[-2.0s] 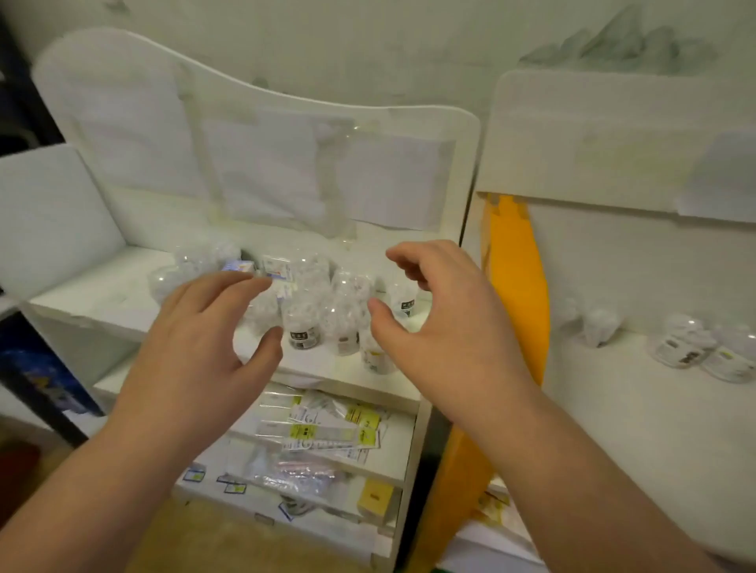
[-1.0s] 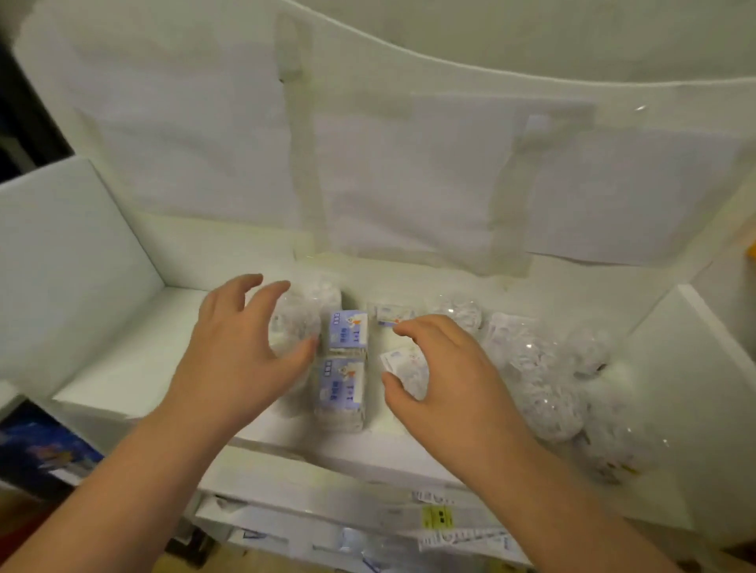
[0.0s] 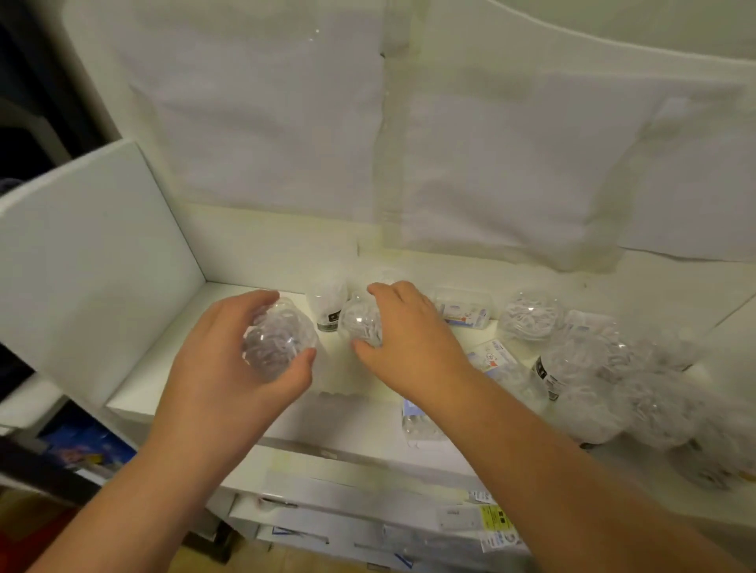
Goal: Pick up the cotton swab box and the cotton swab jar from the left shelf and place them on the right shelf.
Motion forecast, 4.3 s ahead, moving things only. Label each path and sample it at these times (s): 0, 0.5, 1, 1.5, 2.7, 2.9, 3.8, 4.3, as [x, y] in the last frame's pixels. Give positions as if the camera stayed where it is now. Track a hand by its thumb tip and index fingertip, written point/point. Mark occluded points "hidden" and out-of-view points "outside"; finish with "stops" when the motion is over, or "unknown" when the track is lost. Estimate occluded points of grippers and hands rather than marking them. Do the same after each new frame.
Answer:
large clear round swab jar: [278, 339] [290, 321] [627, 340] hidden outside outside outside outside
large clear round swab jar: [360, 320] [383, 300] outside hidden outside outside outside hidden
left hand: [314, 357]/[287, 294] [322, 342]/[297, 270] [682, 379]/[635, 269] unknown
right hand: [357, 336]/[369, 289] [363, 321]/[391, 260] outside unknown

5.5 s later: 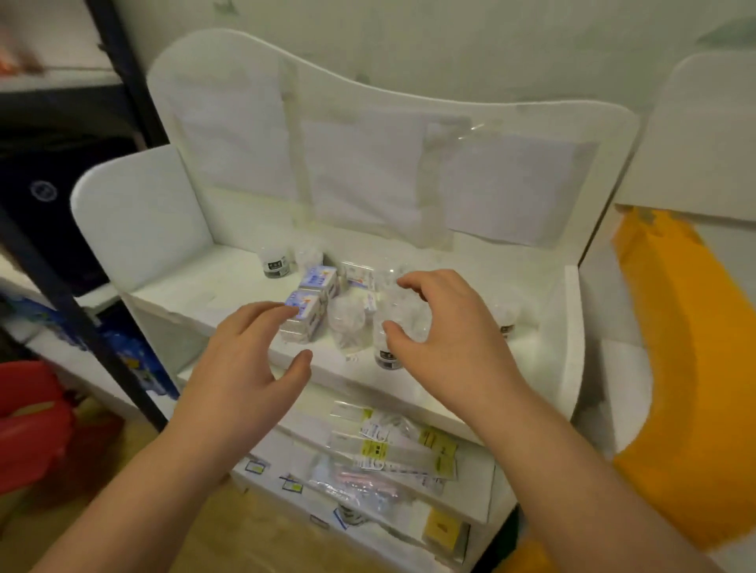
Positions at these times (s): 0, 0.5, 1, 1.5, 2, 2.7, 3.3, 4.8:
small swab jar with black label: [274, 259] [274, 259] [274, 259] [258, 248] [247, 225] [365, 282] outside [718, 384]
small wrapped cotton swab jar: [310, 256] [310, 256] [310, 256] [308, 256] [295, 234] [439, 319] outside [741, 392]
left hand: [310, 349]/[300, 301] [288, 280]/[286, 252] [276, 261]/[276, 237] [258, 250]/[260, 224] [246, 229]/[246, 200] [362, 292]/[376, 240] outside outside
right hand: [389, 320]/[395, 277] [343, 265]/[352, 238] [301, 260]/[311, 238] [290, 254]/[309, 239] [271, 226]/[294, 204] [394, 305]/[458, 261] unknown

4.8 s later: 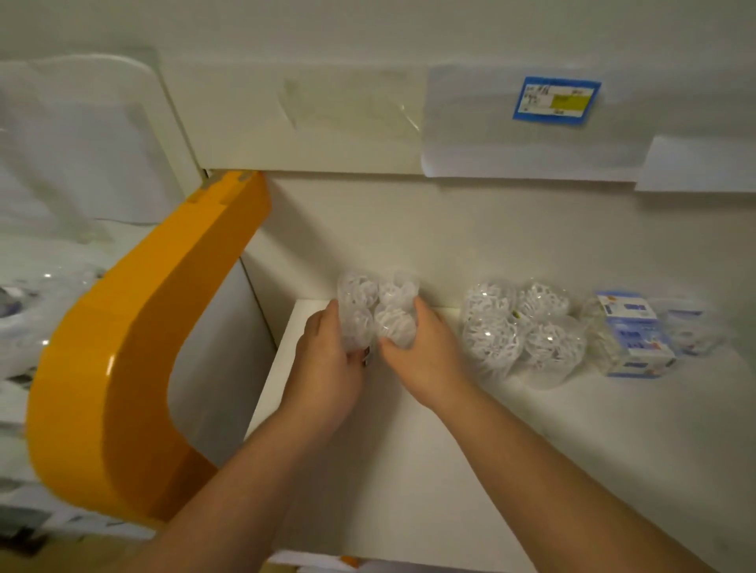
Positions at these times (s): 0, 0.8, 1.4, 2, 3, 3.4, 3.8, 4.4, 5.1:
left hand: [355, 353]/[364, 319] [375, 350]/[353, 290] [143, 410]/[142, 316] outside outside outside outside outside outside
right hand: [379, 337]/[397, 303] [404, 342]/[422, 286] [320, 343]/[348, 270] outside outside outside outside outside outside

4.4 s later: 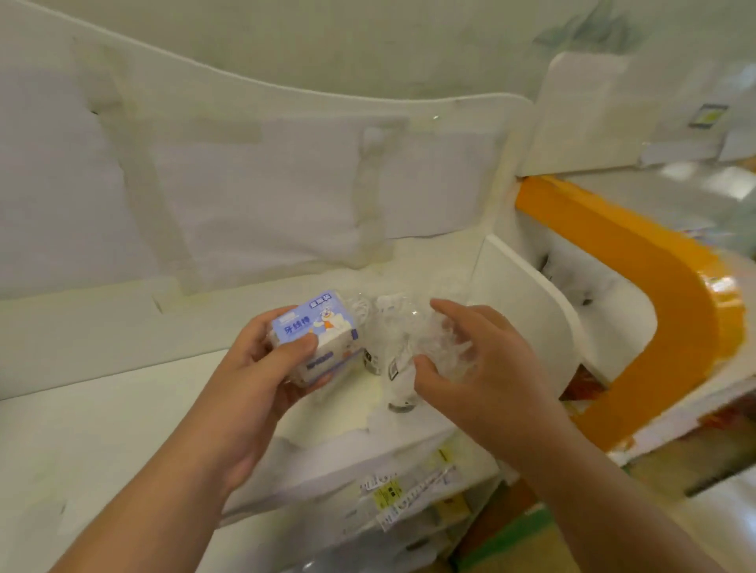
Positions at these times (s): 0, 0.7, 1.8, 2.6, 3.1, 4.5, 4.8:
blue and white swab box: [315, 338] outside [740, 286] outside [733, 270] [723, 266] [723, 266]
small wrapped cotton swab jar: [437, 343] outside [659, 290] stops
left hand: [312, 344]/[311, 313] outside [750, 295]/[724, 278] outside [747, 282]/[719, 259] outside outside
right hand: [415, 362]/[428, 293] outside [672, 310]/[656, 273] outside outside outside outside

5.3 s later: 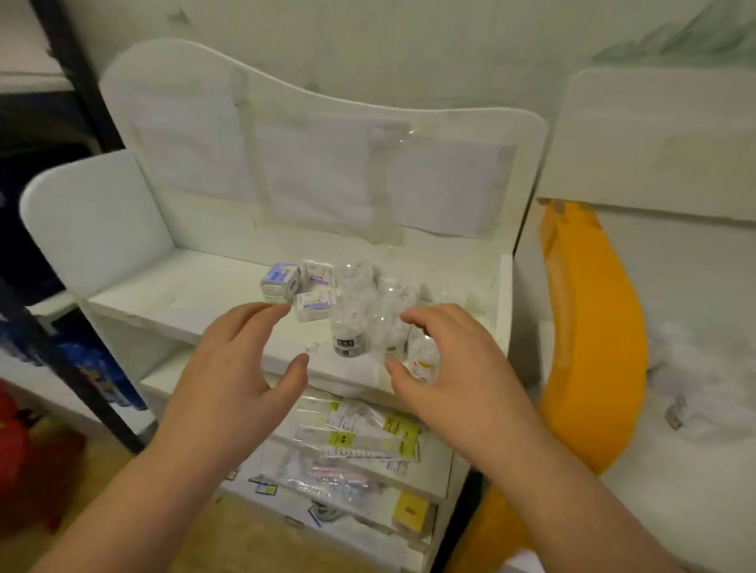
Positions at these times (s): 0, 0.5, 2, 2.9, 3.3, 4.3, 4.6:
blue and white swab box: [281, 282] [281, 282] [227, 250] [367, 280] outside outside outside
flat clear swab box with white label: [314, 304] [314, 304] [289, 295] [460, 357] outside outside outside
left hand: [305, 356]/[290, 299] [260, 292]/[254, 258] [220, 268]/[219, 243] [350, 315]/[367, 266] outside outside outside
right hand: [388, 360]/[393, 309] [318, 300]/[324, 268] [293, 310]/[298, 291] [463, 368]/[490, 313] outside outside outside

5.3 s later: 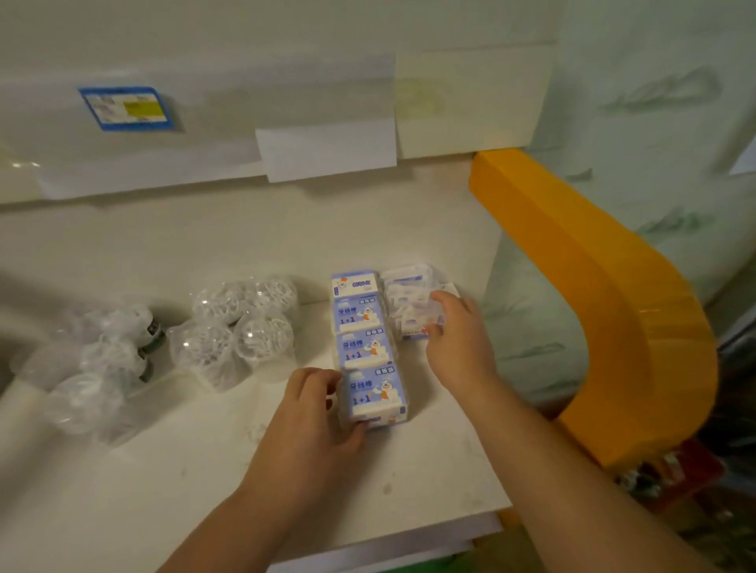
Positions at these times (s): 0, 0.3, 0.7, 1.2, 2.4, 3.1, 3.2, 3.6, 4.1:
flat clear swab box with white label: [423, 314] [419, 307] [397, 323] [348, 357] hidden hidden hidden hidden hidden
left hand: [366, 427]/[350, 381] [367, 429]/[344, 380] [286, 394]/[256, 336] outside outside outside outside outside outside
right hand: [434, 330]/[431, 295] [426, 329]/[433, 288] [376, 335]/[372, 305] [139, 397]/[136, 347] outside outside outside outside outside

